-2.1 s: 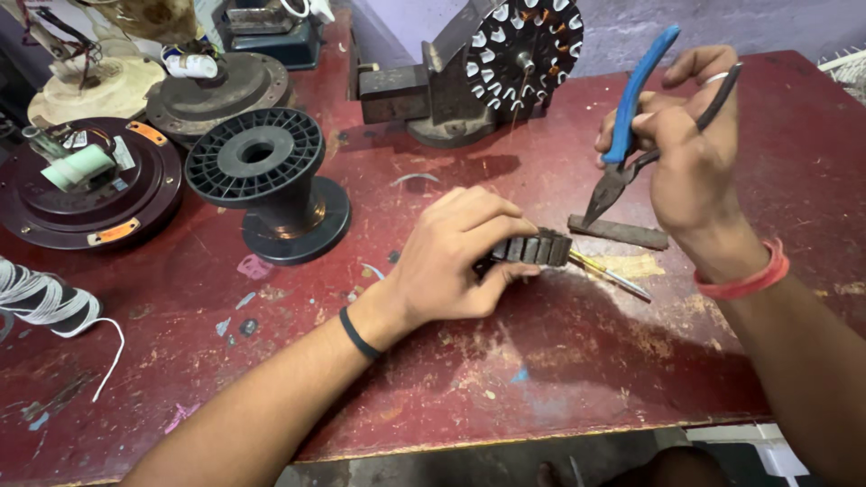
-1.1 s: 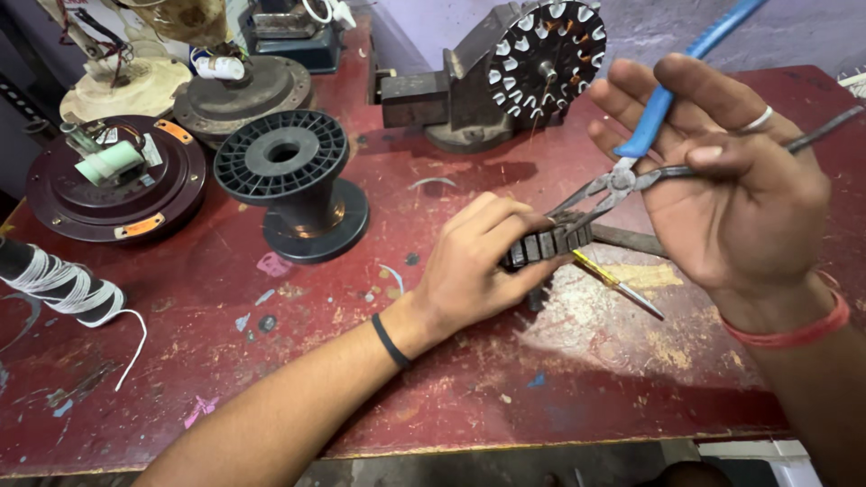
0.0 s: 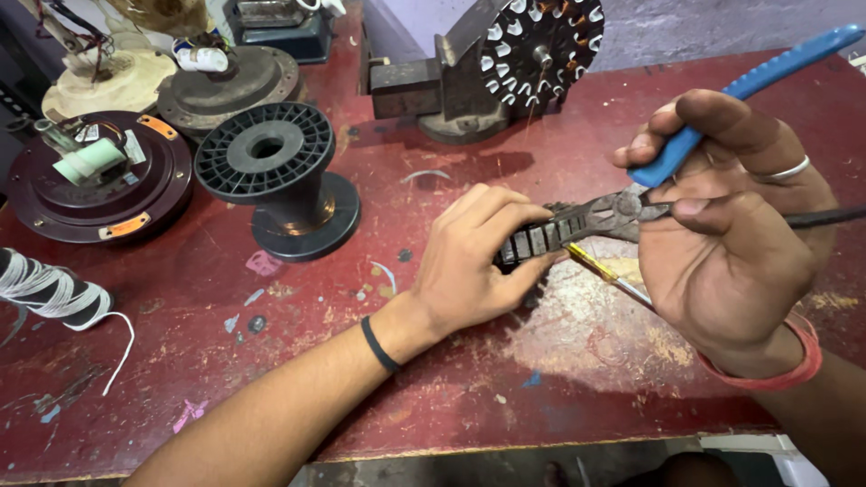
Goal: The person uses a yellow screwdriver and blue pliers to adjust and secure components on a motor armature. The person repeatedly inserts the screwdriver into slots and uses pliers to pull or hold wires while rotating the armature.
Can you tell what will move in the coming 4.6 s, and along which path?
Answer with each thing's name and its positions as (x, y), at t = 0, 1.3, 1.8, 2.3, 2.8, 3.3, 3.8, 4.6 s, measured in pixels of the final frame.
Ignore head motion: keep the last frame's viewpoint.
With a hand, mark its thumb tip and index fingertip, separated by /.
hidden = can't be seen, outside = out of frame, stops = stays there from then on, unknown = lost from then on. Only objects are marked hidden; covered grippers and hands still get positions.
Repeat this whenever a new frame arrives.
blue-handled needle-nose pliers: (652, 196) (672, 214) (748, 75) (691, 195) (729, 208) stops
yellow screwdriver: (579, 256) (579, 256) (579, 256) (579, 256) (579, 256) (624, 159) (681, 78) (723, 85)
bare slotted motor armature with shaft: (536, 239) (536, 242) (544, 236) (480, 184) (479, 186) (486, 215) stops
left hand: (556, 257)/(543, 217) (555, 257)/(545, 219) (561, 261)/(557, 212) (457, 157)/(462, 133) (486, 170)/(465, 144) (488, 190)/(478, 174) (505, 206)/(497, 165) (510, 215)/(491, 164)
right hand: (687, 206)/(698, 135) (686, 218)/(705, 200) (711, 92)/(700, 91) (634, 186)/(651, 171) (589, 245)/(597, 246) (634, 185)/(637, 197) (623, 125)/(611, 119) (604, 155)/(615, 141)

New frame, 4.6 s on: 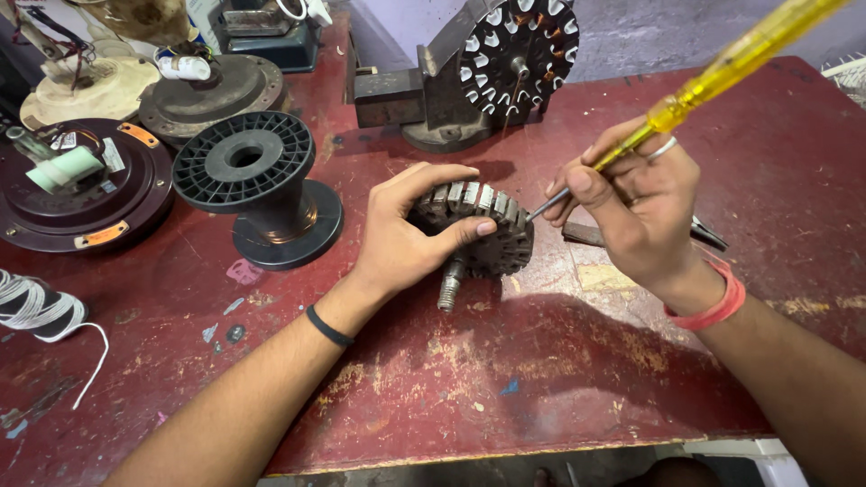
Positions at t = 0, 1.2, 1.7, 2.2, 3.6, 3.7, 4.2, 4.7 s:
yellow screwdriver: (670, 114) (606, 122) (671, 130) (661, 118) (677, 108) (688, 109) (711, 111) (698, 113)
right hand: (582, 168)/(592, 153) (566, 157)/(565, 161) (577, 169)/(588, 159) (573, 159)/(578, 161) (595, 156)/(603, 148) (598, 152)/(610, 142) (604, 141)/(611, 141) (603, 152)/(612, 146)

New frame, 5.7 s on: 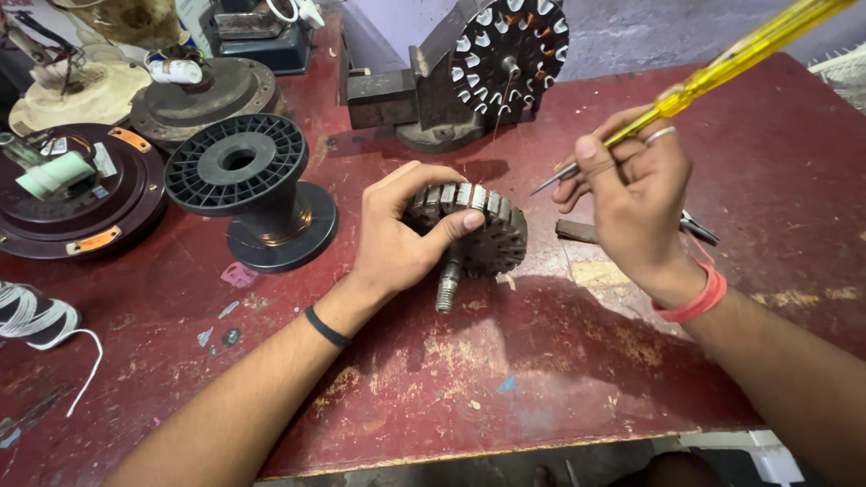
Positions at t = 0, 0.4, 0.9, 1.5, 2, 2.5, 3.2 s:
yellow screwdriver: (673, 103) (660, 109) (699, 153) (635, 219) (639, 178) (634, 207) (575, 297)
bare slotted motor armature with shaft: (465, 230) (465, 231) (469, 223) (467, 218) (470, 217) (466, 218) (451, 220)
left hand: (480, 217)/(460, 184) (480, 220)/(460, 187) (487, 209)/(460, 178) (479, 199)/(456, 171) (483, 199)/(456, 173) (479, 200)/(455, 176) (456, 192)/(443, 181)
right hand: (589, 134)/(596, 132) (580, 144)/(584, 144) (594, 175)/(603, 161) (549, 202)/(544, 193) (553, 206)/(553, 199) (544, 199)/(541, 191) (510, 265)/(509, 233)

